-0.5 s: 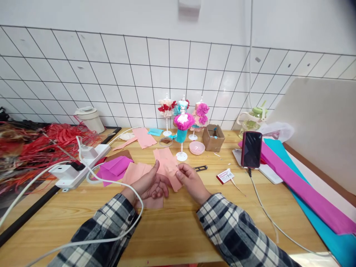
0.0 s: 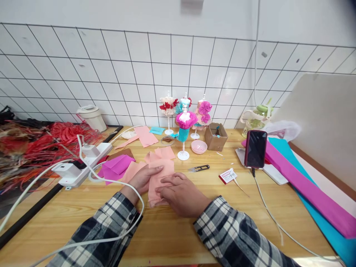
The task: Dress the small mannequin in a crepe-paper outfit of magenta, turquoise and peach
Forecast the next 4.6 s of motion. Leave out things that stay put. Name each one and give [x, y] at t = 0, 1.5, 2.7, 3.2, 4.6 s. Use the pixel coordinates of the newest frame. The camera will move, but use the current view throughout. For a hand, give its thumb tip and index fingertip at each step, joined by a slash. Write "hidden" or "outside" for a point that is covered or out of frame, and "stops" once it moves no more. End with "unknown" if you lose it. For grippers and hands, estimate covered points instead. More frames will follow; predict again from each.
peach crepe paper sheet: [160, 180] [165, 176] [161, 166] [160, 170] [167, 179]
left hand: [164, 169]/[169, 165] [157, 161]/[162, 154] [150, 159]/[155, 150] [148, 159]/[153, 148] [166, 175]/[170, 163]
right hand: [163, 200]/[158, 195] [172, 183]/[171, 181] [175, 175]/[177, 181] [175, 177]/[175, 184] [177, 173]/[177, 176]

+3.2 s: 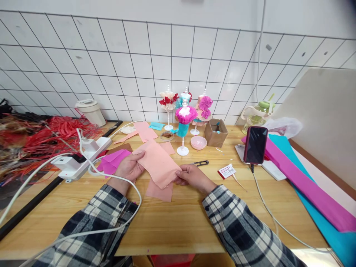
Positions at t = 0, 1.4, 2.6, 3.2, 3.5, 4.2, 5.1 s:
peach crepe paper sheet: [159, 164] [166, 173] [168, 172] [162, 166] [162, 164] [162, 165] [169, 173]
small black thread snips: [200, 163] [200, 163] [191, 162] [185, 169] [186, 168] [187, 166] [189, 161]
left hand: [147, 154]/[152, 143] [164, 169]/[169, 158] [165, 166]/[153, 144] [153, 153]/[136, 142] [152, 153]/[135, 141] [153, 154]/[140, 142] [170, 170]/[168, 152]
right hand: [174, 171]/[174, 178] [175, 167]/[176, 171] [179, 165]/[179, 167] [176, 174]/[178, 178] [176, 172]/[175, 176] [177, 171]/[180, 175] [183, 160]/[179, 169]

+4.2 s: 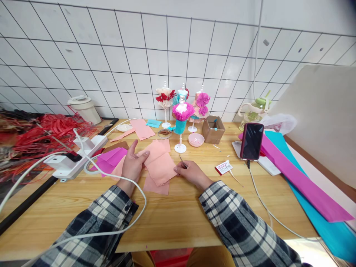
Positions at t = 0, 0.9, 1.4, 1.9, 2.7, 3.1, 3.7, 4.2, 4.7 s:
peach crepe paper sheet: [159, 162] [166, 171] [166, 170] [167, 172] [163, 172] [161, 169] [161, 175] stops
small black thread snips: [184, 163] [186, 158] [185, 161] [188, 157] [184, 165] [181, 169] stops
left hand: [149, 152]/[136, 140] [166, 167]/[165, 150] [167, 166]/[162, 147] [163, 164]/[169, 165] [168, 166]/[172, 162] [166, 166]/[168, 158] [167, 168]/[169, 163] [167, 169]/[167, 167] [168, 169]/[170, 164]
right hand: [175, 169]/[177, 173] [180, 157]/[176, 166] [175, 162]/[178, 168] [177, 164]/[179, 163] [173, 165]/[172, 169] [179, 161]/[181, 174] stops

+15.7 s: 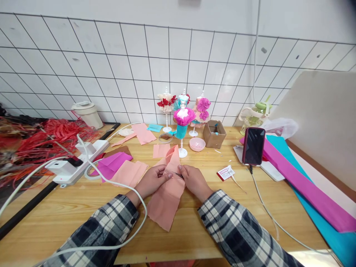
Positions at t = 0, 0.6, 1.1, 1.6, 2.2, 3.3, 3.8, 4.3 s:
peach crepe paper sheet: [168, 194] [168, 194] [168, 194] [168, 195] [167, 194] [164, 185] [166, 171] [164, 190]
small black thread snips: [179, 175] [177, 176] [177, 175] [178, 177] [176, 176] hidden [202, 171] [202, 171]
left hand: [174, 175]/[173, 175] [175, 176]/[172, 179] [176, 178]/[174, 180] [176, 180]/[173, 182] [176, 180]/[173, 183] [167, 174]/[167, 168] [161, 178]/[164, 176] [166, 178]/[168, 178]
right hand: [180, 166]/[180, 177] [179, 167]/[179, 177] [179, 166]/[178, 178] [178, 167]/[178, 178] [177, 168]/[178, 179] [186, 169]/[185, 166] [175, 164]/[171, 163] [184, 165]/[179, 167]

